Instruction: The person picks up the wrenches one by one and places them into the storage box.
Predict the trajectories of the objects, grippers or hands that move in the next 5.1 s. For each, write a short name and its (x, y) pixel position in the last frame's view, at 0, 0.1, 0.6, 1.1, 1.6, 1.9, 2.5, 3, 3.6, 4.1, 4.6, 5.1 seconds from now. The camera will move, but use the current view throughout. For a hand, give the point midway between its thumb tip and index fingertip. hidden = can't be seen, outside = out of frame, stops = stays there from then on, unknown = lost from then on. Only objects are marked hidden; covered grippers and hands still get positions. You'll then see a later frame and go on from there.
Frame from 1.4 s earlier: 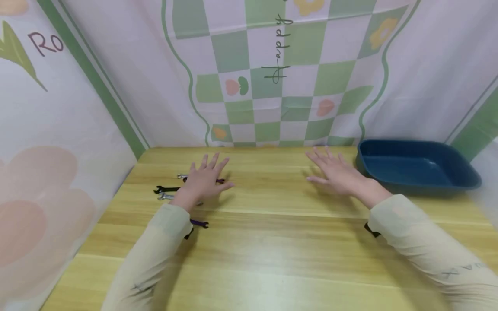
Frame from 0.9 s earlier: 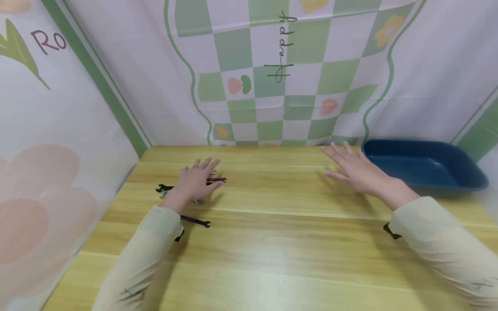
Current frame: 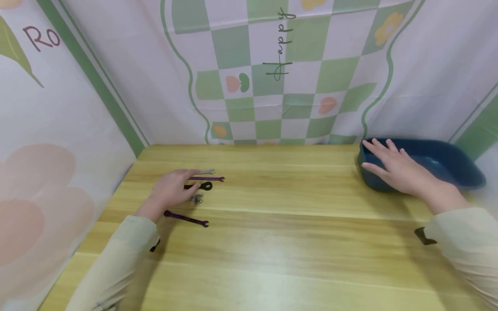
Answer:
dark blue plastic storage box: (422, 164) (422, 164) (422, 164) (422, 164) (422, 165) (417, 168) (410, 170) (405, 171) (392, 170) (383, 170) (375, 170) (366, 170)
left hand: (210, 179) (208, 181) (203, 193) (202, 203) (201, 202) stops
right hand: (372, 153) (377, 154) (379, 163) (374, 169) (377, 173) (374, 174) (368, 178) (363, 179) (351, 179) (344, 179) (336, 179) (328, 179)

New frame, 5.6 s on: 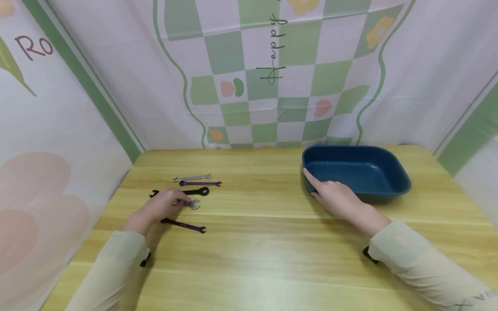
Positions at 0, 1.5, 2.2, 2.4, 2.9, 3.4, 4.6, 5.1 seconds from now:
dark blue plastic storage box: (355, 173) (333, 176) (323, 177) (319, 178) (314, 179) (310, 178) (303, 179) (298, 179)
right hand: (318, 183) (298, 190) (287, 192) (284, 192) (280, 193) (276, 193) (269, 192) (263, 194)

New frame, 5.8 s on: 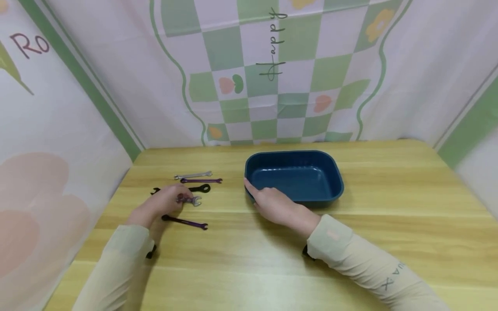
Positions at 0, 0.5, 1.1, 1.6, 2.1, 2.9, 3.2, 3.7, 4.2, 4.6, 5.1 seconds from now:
large silver open-end wrench: (180, 200) (182, 200) (182, 200) (183, 201) (184, 201) (189, 193) (194, 192) (200, 190) (207, 183) (216, 180) (232, 174)
left hand: (196, 202) (196, 202) (195, 203) (195, 204) (196, 204) (202, 197) (207, 196) (214, 192) (221, 186) (232, 182) (247, 174)
right hand: (259, 192) (258, 192) (256, 194) (256, 195) (270, 195) (302, 186) (312, 179) (328, 175) (336, 175) (338, 175) unknown

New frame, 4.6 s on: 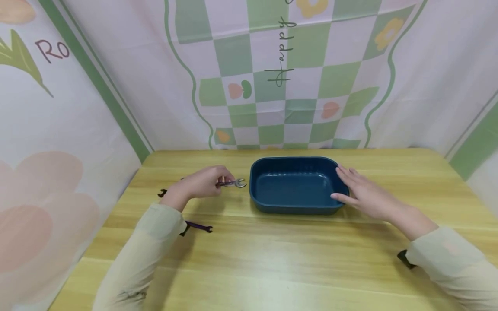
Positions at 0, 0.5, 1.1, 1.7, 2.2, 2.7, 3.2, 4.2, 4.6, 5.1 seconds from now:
large silver open-end wrench: (223, 183) (238, 177) (256, 174) (269, 175) (280, 178) (289, 181) (293, 188) (291, 195) stops
left hand: (238, 185) (253, 178) (269, 176) (283, 177) (294, 179) (303, 182) (307, 189) (307, 198) stops

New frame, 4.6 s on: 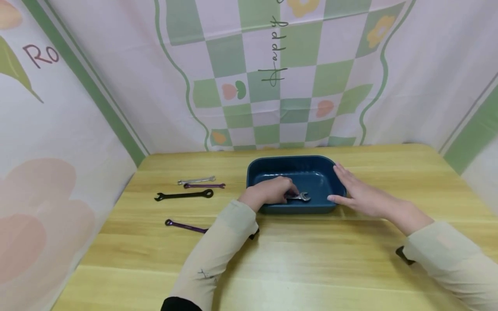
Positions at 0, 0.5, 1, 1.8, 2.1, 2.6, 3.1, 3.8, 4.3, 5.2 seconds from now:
left hand: (304, 199) (305, 200) (304, 200) (304, 197) (302, 189) (299, 181) (288, 179) (269, 179) (253, 177) (231, 184)

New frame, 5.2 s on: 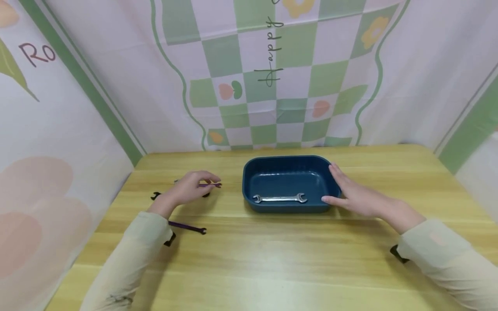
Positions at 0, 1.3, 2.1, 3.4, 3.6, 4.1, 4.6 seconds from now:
left hand: (227, 184) (203, 195) (198, 195) stops

